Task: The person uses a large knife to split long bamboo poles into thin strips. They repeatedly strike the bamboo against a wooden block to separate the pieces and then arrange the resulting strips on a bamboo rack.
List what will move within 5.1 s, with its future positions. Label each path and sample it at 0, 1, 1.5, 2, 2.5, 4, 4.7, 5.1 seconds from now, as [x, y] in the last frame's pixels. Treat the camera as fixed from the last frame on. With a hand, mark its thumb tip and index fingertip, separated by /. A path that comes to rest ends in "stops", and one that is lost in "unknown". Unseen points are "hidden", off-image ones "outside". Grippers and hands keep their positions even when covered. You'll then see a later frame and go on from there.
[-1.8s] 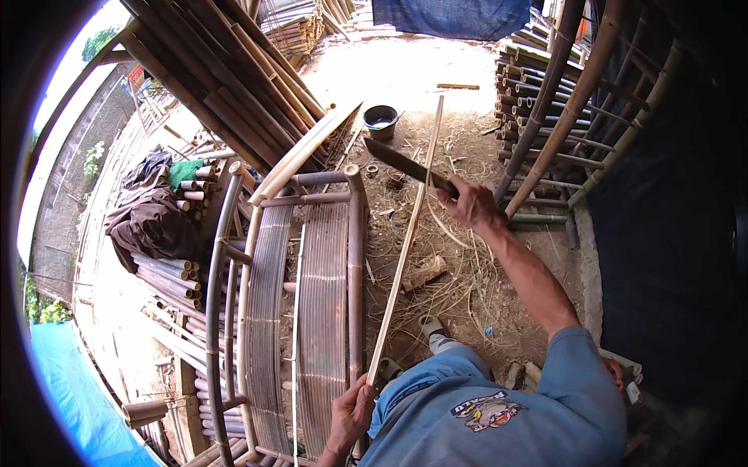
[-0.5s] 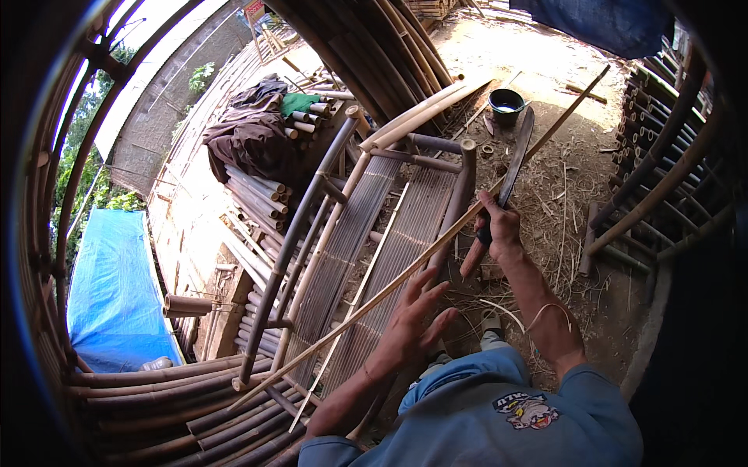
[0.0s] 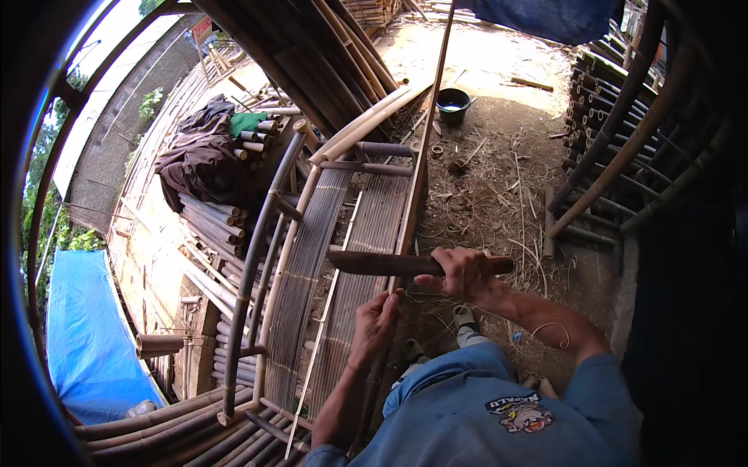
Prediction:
large knife with wooden handle: [415, 265] [435, 230] [503, 173] [424, 276] [475, 169] [451, 179] [430, 227] [527, 125]
long thin bamboo strip with dark skin: [404, 233] [419, 254] [450, 263] [413, 259] [428, 264] [423, 232] [429, 245] [446, 270]
left hand: [395, 299]/[402, 297] [397, 324]/[408, 340] [395, 367]/[403, 362] [408, 304]/[410, 298] [379, 368]/[382, 364] [409, 287]/[420, 264] [411, 307]/[417, 293] [376, 391]/[384, 399]
right hand: [420, 274]/[442, 255] [439, 248]/[461, 237] [480, 178]/[475, 192] [429, 285]/[454, 272] [486, 201]/[501, 206] [470, 209]/[493, 198] [457, 238]/[473, 230] [535, 143]/[542, 160]

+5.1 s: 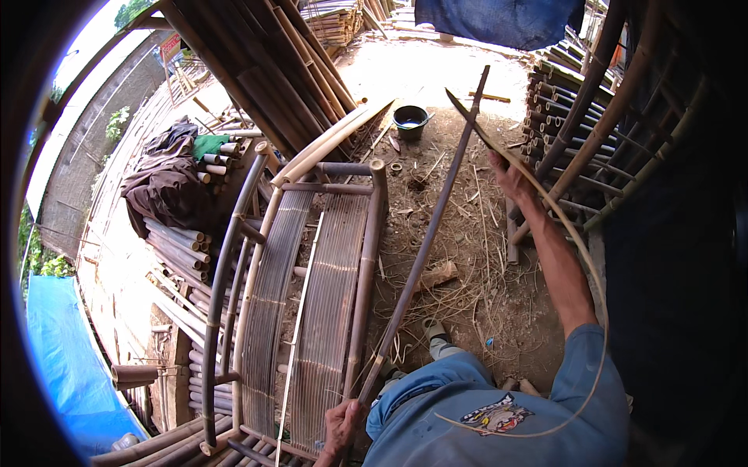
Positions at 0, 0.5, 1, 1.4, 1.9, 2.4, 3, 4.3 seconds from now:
large knife with wooden handle: [483, 137] [513, 118] [547, 214] [439, 282] [397, 262] [438, 198] [505, 148] [459, 182]
long thin bamboo strip with dark skin: [411, 283] [436, 284] [352, 321] [349, 306] [372, 299] [396, 290] [418, 291] [415, 277]
left hand: [355, 405]/[364, 414] [342, 430]/[350, 441] [338, 361]/[302, 343] [352, 312]/[318, 290] [373, 322]/[371, 319] [367, 363]/[366, 361] [325, 415]/[324, 419] [376, 368]/[378, 363]
right hand: [490, 153]/[498, 168] [525, 131]/[531, 137] [536, 215]/[552, 206] [441, 296]/[456, 280] [398, 285]/[419, 277] [451, 212]/[469, 215] [513, 167]/[523, 174] [466, 202]/[481, 202]

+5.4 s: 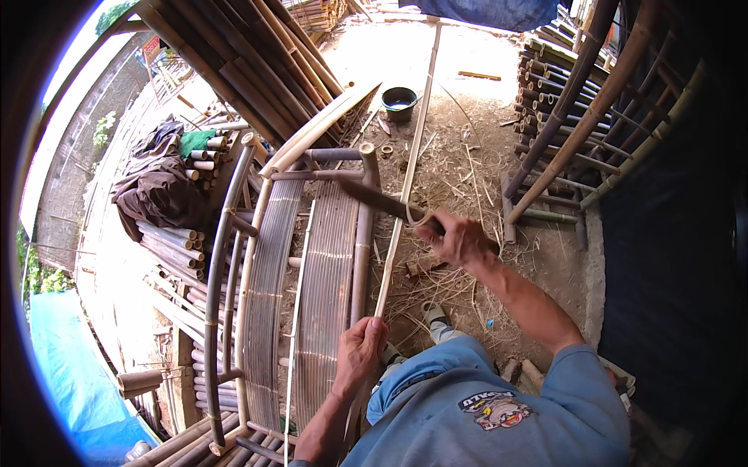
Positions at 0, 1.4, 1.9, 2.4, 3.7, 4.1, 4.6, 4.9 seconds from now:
large knife with wooden handle: [414, 216] [385, 251] [402, 219] [417, 179] [437, 184] [496, 117] [444, 109] [376, 73]
long thin bamboo strip with dark skin: [390, 257] [368, 279] [372, 306] [374, 320] [408, 291] [432, 289] [359, 291] [279, 288]
left hand: [379, 321]/[387, 339] [366, 298]/[377, 308] [369, 330]/[379, 337] [371, 345]/[378, 351] [398, 330]/[398, 317] [408, 367]/[409, 356] [338, 300]/[343, 300] [268, 257]/[274, 275]
right hand: [424, 229]/[441, 228] [394, 259]/[418, 243] [408, 229]/[428, 217] [418, 210]/[433, 216] [442, 210]/[452, 214] [500, 138]/[503, 150] [429, 108]/[432, 119] [364, 77]/[366, 81]

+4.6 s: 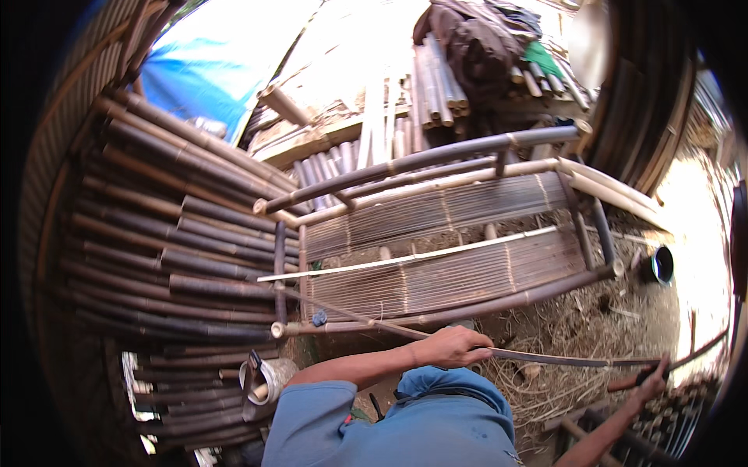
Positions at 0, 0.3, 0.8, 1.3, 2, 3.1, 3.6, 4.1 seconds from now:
large knife with wooden handle: [666, 369] [695, 290] [688, 188] [554, 128] [322, 214] [313, 227] [501, 184] [558, 178]
long thin bamboo strip with dark skin: [497, 353] [473, 257] [437, 211] [410, 265] [369, 291] [358, 283] [390, 236] [425, 218]
left hand: [490, 355]/[488, 351] [509, 253]/[490, 260] [444, 214]/[428, 214] [455, 264]/[441, 268] [421, 302]/[421, 305] [410, 290]/[409, 288] [414, 223]/[410, 229] [454, 213]/[443, 220]
right hand: [667, 354]/[658, 359] [691, 278]/[687, 277] [682, 173]/[680, 167] [553, 138]/[554, 131] [322, 218]/[321, 214] [322, 228]/[321, 222] [505, 208]/[512, 196] [559, 200]/[567, 190]

